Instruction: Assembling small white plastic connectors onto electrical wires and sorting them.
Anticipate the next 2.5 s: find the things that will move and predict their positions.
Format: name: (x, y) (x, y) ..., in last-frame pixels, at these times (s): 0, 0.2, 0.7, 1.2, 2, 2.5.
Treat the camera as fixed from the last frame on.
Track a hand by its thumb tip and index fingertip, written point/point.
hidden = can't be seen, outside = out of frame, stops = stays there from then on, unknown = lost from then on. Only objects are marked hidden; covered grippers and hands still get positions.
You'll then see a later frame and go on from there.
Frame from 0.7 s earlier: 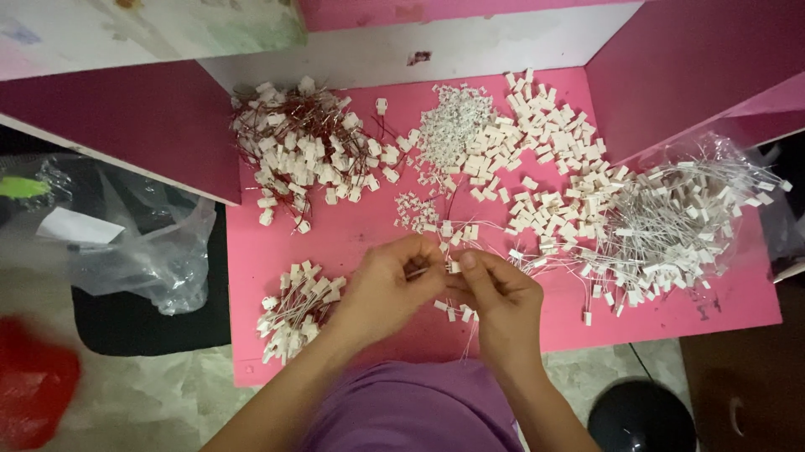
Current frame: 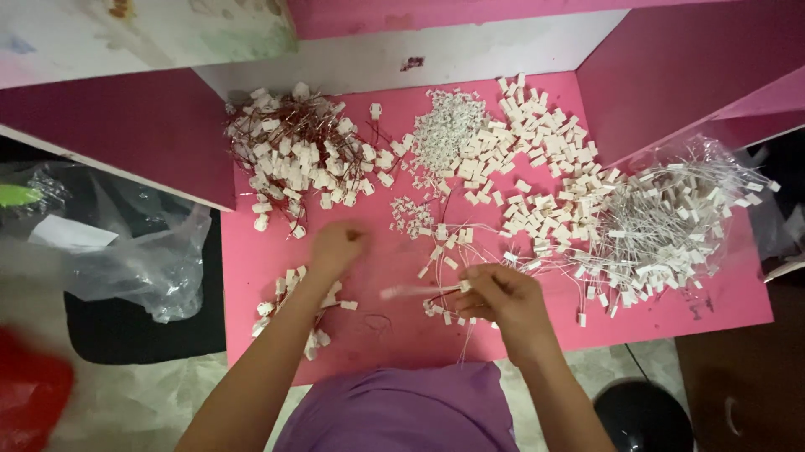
thin wires with white plastic connectors: (434, 290) (430, 296) (410, 281) (413, 269) (427, 260) (429, 263)
left hand: (369, 241)/(374, 234) (392, 227)/(390, 220) (392, 221)/(389, 214) (425, 246)/(431, 236) (431, 269)/(442, 248) (434, 270)/(445, 246)
right hand: (476, 271)/(464, 276) (464, 271)/(454, 276) (437, 259)/(432, 271) (437, 252)/(428, 261) (459, 248)/(455, 252) (463, 248)/(458, 257)

